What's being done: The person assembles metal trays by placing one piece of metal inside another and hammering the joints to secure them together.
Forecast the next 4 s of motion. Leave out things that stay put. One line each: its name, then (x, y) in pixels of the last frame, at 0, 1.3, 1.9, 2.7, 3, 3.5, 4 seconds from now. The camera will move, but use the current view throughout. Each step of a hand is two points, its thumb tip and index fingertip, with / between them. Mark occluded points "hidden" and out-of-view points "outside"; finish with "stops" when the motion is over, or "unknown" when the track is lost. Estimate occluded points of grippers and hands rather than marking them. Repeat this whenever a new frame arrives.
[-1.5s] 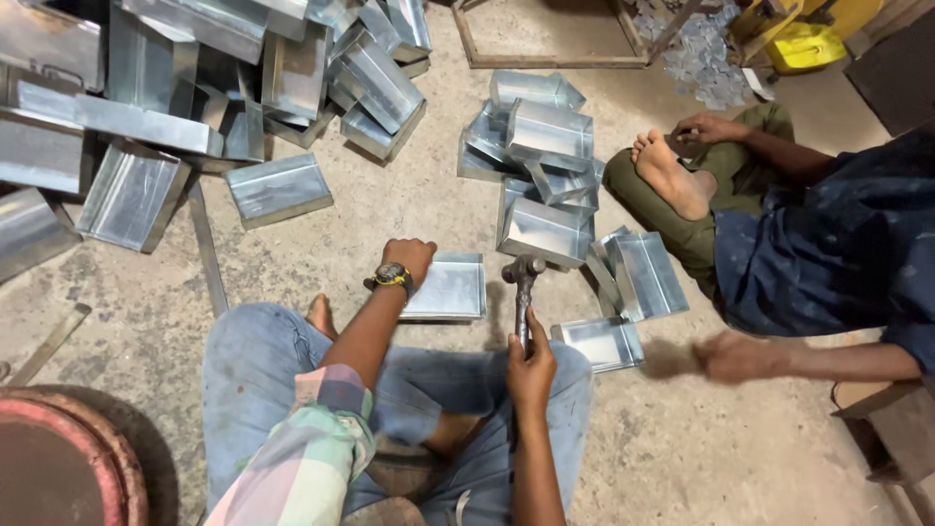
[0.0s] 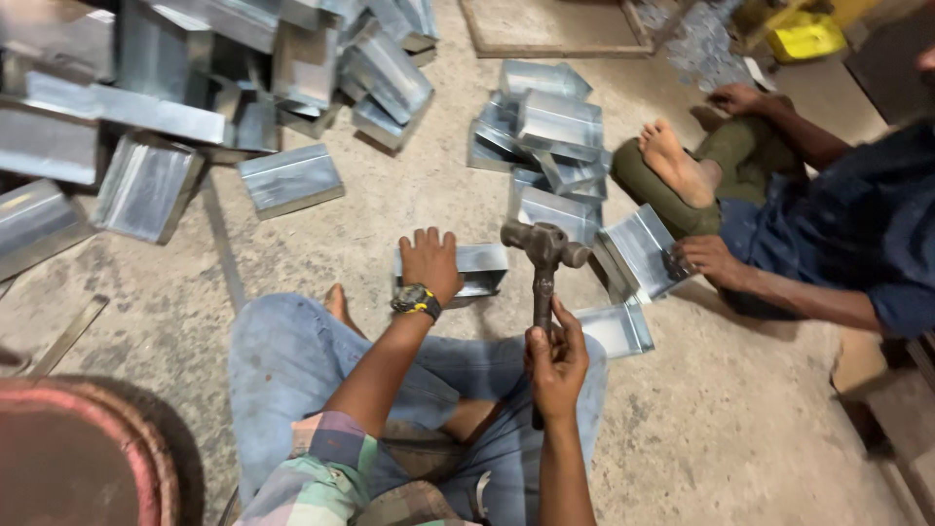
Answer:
ball-peen hammer: (544, 292) (535, 271) (526, 289) (499, 273) (536, 296) (534, 304) (576, 281)
shiny rectangular metal tray: (456, 269) (429, 255) (427, 266) (425, 267) (425, 266) (425, 271) (478, 241)
left hand: (450, 273)/(445, 248) (417, 243)/(420, 230) (383, 261)/(356, 230) (424, 266)/(428, 253) (427, 264)/(430, 254) (427, 268)/(430, 255) (444, 272)/(429, 246)
right hand: (535, 335)/(554, 303) (527, 325)/(554, 281) (521, 323)/(537, 287) (509, 305)/(525, 271) (526, 339)/(545, 307) (521, 342)/(541, 309) (552, 337)/(589, 290)

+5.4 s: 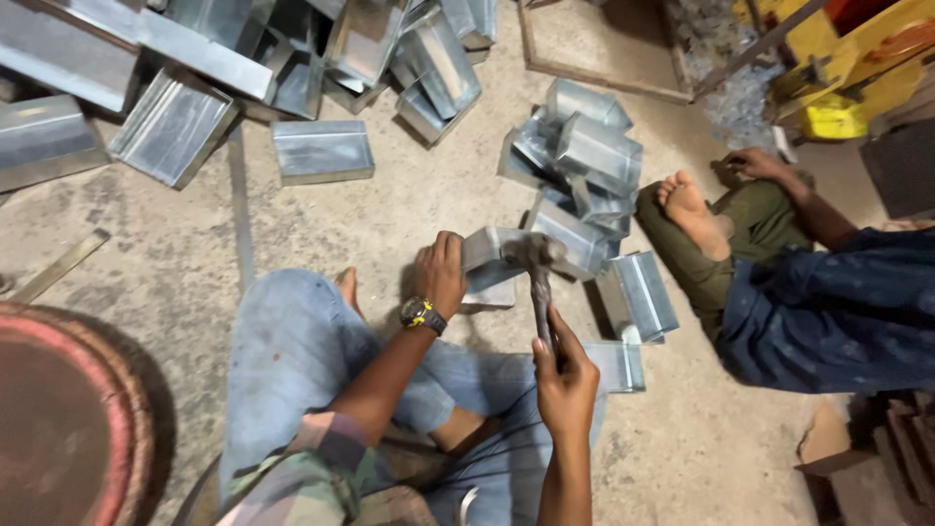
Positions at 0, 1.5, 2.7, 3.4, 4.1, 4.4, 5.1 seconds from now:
ball-peen hammer: (539, 292) (618, 293) (495, 292) (509, 289) (555, 291) (667, 311) (477, 290)
shiny rectangular metal tray: (494, 257) (487, 268) (490, 266) (468, 298) (482, 265) stops
left hand: (459, 269)/(461, 245) (442, 280)/(436, 252) (444, 279)/(433, 247) (427, 299)/(425, 305) (438, 278)/(428, 259) (440, 282)/(433, 263) (435, 274)/(432, 256)
right hand: (536, 345)/(551, 313) (548, 298)/(620, 275) (497, 337)/(502, 301) (493, 333)/(515, 304) (532, 346)/(564, 311) (572, 357)/(645, 334) (476, 337)/(484, 306)

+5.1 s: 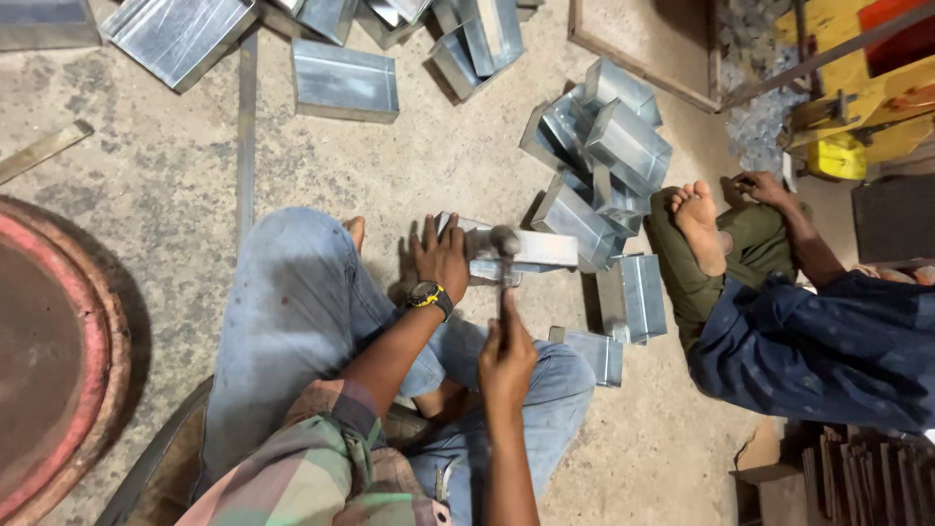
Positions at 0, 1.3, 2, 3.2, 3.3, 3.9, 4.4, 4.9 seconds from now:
ball-peen hammer: (507, 278) (582, 352) (583, 353) (656, 404) (651, 407) (590, 350) (673, 367) (610, 329)
shiny rectangular metal tray: (508, 248) (483, 212) hidden hidden hidden hidden hidden hidden
shiny rectangular metal tray: (633, 298) (633, 298) (633, 298) (606, 296) (593, 289) (477, 244) (476, 237) (473, 230)
left hand: (458, 249)/(458, 229) (443, 240)/(442, 263) (504, 164)/(493, 160) (615, 318)/(612, 315) (600, 313)/(598, 309) (481, 295)/(486, 276) (492, 257)/(494, 199) (492, 258)/(495, 197)
right hand: (496, 325)/(511, 296) (566, 355)/(594, 351) (563, 362)/(585, 354) (648, 427)/(650, 409) (647, 429)/(650, 412) (558, 373)/(590, 361) (614, 385)/(668, 383) (578, 359)/(615, 343)

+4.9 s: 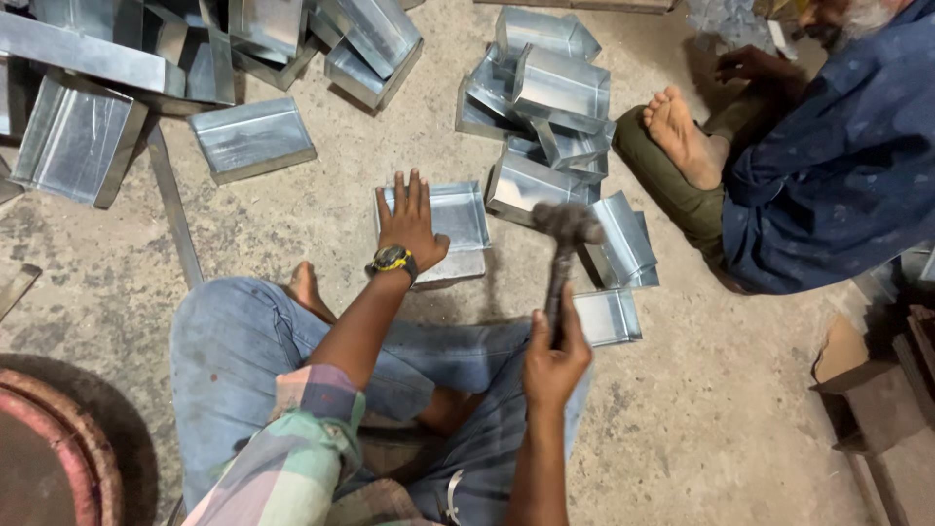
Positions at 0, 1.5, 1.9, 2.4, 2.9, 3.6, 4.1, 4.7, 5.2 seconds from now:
ball-peen hammer: (560, 270) (537, 253) (525, 282) (539, 286) (536, 284) (591, 288) (510, 293) (505, 268) (562, 264)
shiny rectangular metal tray: (432, 218) (426, 257) (417, 262) (409, 254) (422, 264) (424, 236) (428, 238) (422, 252) (421, 230)
left hand: (441, 239)/(420, 179) (429, 288)/(415, 221) (388, 256)/(367, 231) (372, 243)/(378, 238) (414, 234)/(399, 215) (452, 242)/(430, 181) (448, 243)/(426, 184) (430, 255)/(423, 209) (424, 233)/(431, 212)
right hand: (538, 311)/(568, 283) (512, 297)/(537, 267) (512, 314)/(533, 287) (524, 311)/(547, 287) (519, 310)/(542, 285) (560, 334)/(607, 306) (504, 320)/(520, 292) (497, 296)/(515, 269) (551, 311)/(573, 279)

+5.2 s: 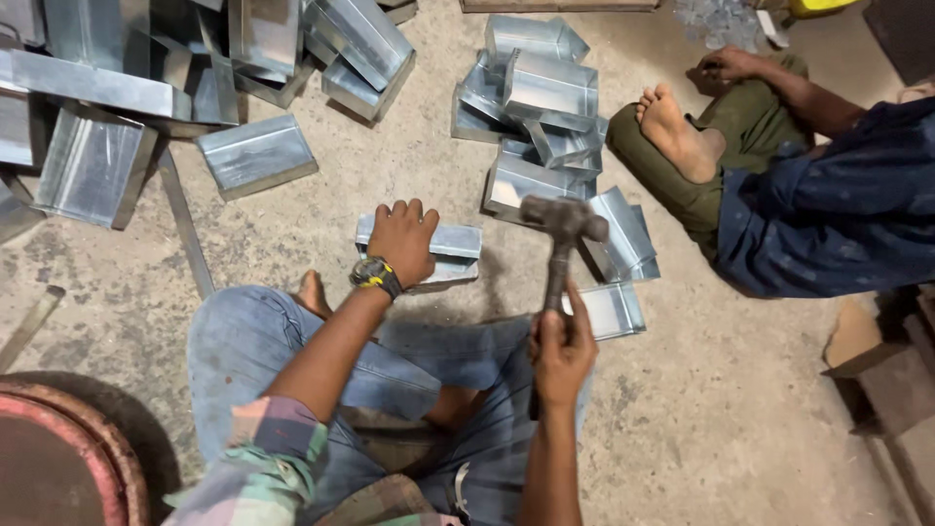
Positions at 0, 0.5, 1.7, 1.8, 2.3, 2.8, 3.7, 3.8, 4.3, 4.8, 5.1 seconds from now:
ball-peen hammer: (557, 270) (515, 281) (511, 273) (471, 274) (507, 277) (502, 284) (519, 228) (440, 242) (441, 277) (465, 275) (473, 283)
shiny rectangular metal tray: (419, 245) (415, 255) (472, 239) (474, 240) (451, 245) (426, 257) (446, 245) (453, 250) (446, 245) (443, 250) (443, 258)
left hand: (423, 248)/(429, 228) (430, 257)/(423, 232) (436, 266)/(424, 241) (433, 262)/(422, 239) (428, 258)/(425, 232) (437, 251)/(439, 236) (413, 261)/(404, 249) (418, 269)/(403, 247) (414, 269)/(401, 250) (407, 273)/(389, 238) (405, 275)/(383, 236)
right hand: (549, 316)/(568, 284) (514, 323)/(527, 289) (503, 323)/(518, 282) (482, 325)/(490, 286) (507, 321)/(519, 284) (504, 326)/(520, 296) (485, 274)/(525, 239) (450, 274)/(452, 232) (455, 313)/(464, 292) (470, 316)/(482, 295) (478, 309)/(497, 283)

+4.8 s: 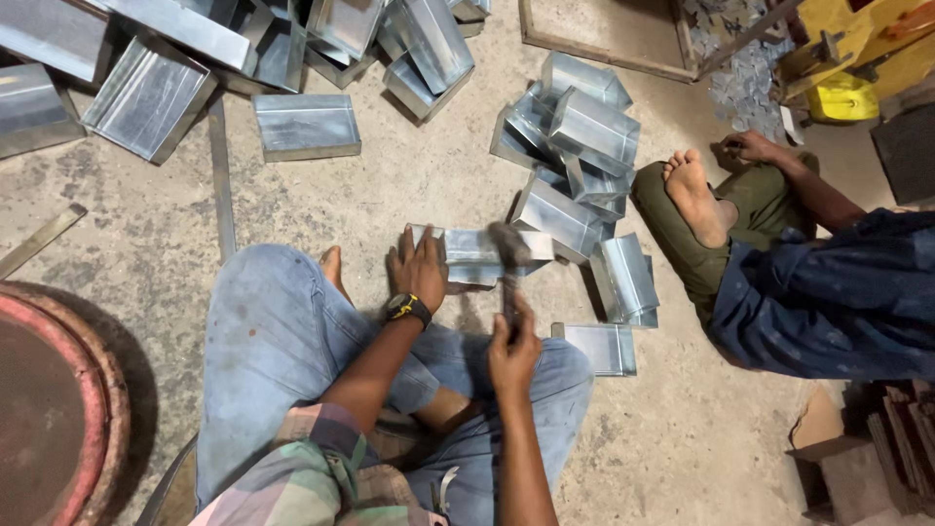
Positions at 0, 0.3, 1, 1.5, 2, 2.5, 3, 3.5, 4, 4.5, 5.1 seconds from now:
ball-peen hammer: (510, 278) (515, 287) (609, 293) (607, 310) (620, 303) (534, 296) (567, 337) (571, 330) (561, 343) hidden hidden
shiny rectangular metal tray: (481, 251) (479, 260) (480, 257) (493, 251) (465, 258) (462, 256) (458, 287) outside hidden hidden hidden
shiny rectangular metal tray: (595, 349) (595, 349) (595, 349) (595, 349) (595, 349) (595, 349) (595, 349) (595, 349) (595, 349) (595, 349) (570, 342)
left hand: (441, 266)/(432, 229) (439, 267)/(427, 226) (478, 234)/(482, 226) (447, 245)/(449, 223) (460, 251)/(465, 242) (460, 250)/(467, 238) (463, 293)/(443, 269) outside (434, 218)/(432, 213) (586, 326)/(601, 314) (553, 315)/(549, 313)
right hand: (506, 318)/(523, 300) (515, 313)/(539, 292) (579, 335)/(615, 302) (585, 351)/(616, 320) (581, 338)/(619, 315) (527, 332)/(552, 306) (554, 346)/(571, 327) (553, 344)/(573, 329) (550, 351)/(569, 337) (515, 369)/(524, 351) (525, 369)/(539, 334)

